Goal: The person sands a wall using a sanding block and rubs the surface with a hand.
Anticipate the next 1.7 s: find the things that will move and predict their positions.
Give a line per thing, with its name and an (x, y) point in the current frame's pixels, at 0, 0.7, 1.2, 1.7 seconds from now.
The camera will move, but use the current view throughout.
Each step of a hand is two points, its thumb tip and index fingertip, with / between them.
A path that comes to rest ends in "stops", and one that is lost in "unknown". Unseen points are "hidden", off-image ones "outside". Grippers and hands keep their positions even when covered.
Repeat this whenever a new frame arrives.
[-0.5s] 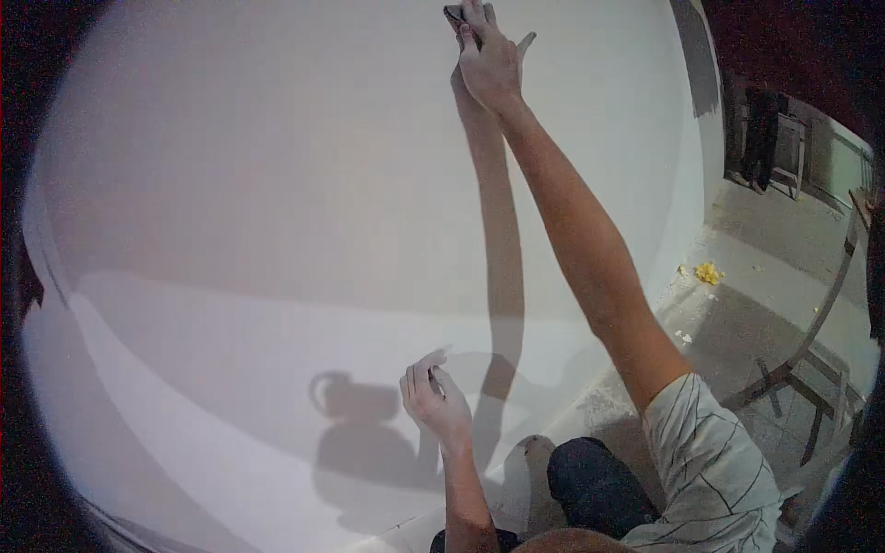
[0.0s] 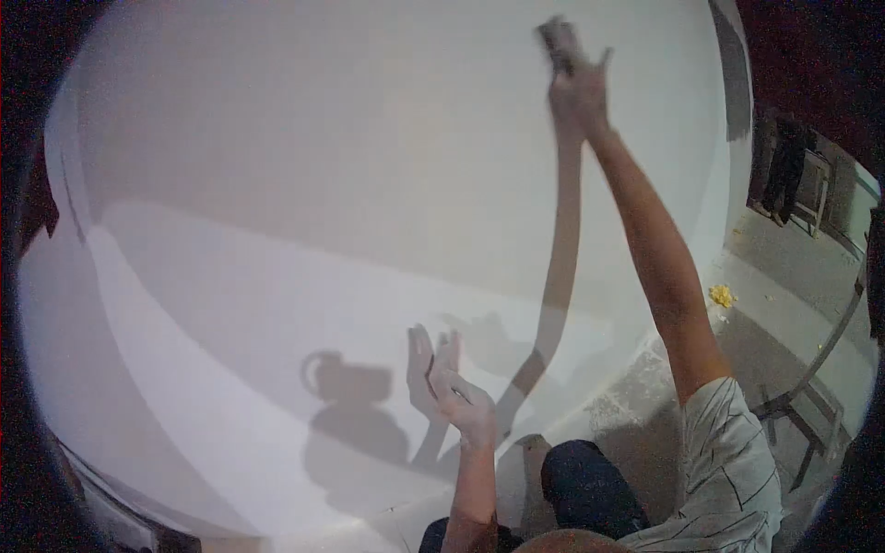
dark sanding block: (556, 44) (532, 102) (510, 156) hidden
left hand: (447, 366)/(445, 338) (487, 339)/(463, 317) (451, 356)/(450, 352) unknown
right hand: (547, 71)/(539, 33) (568, 87)/(566, 63) (514, 163)/(504, 126) unknown

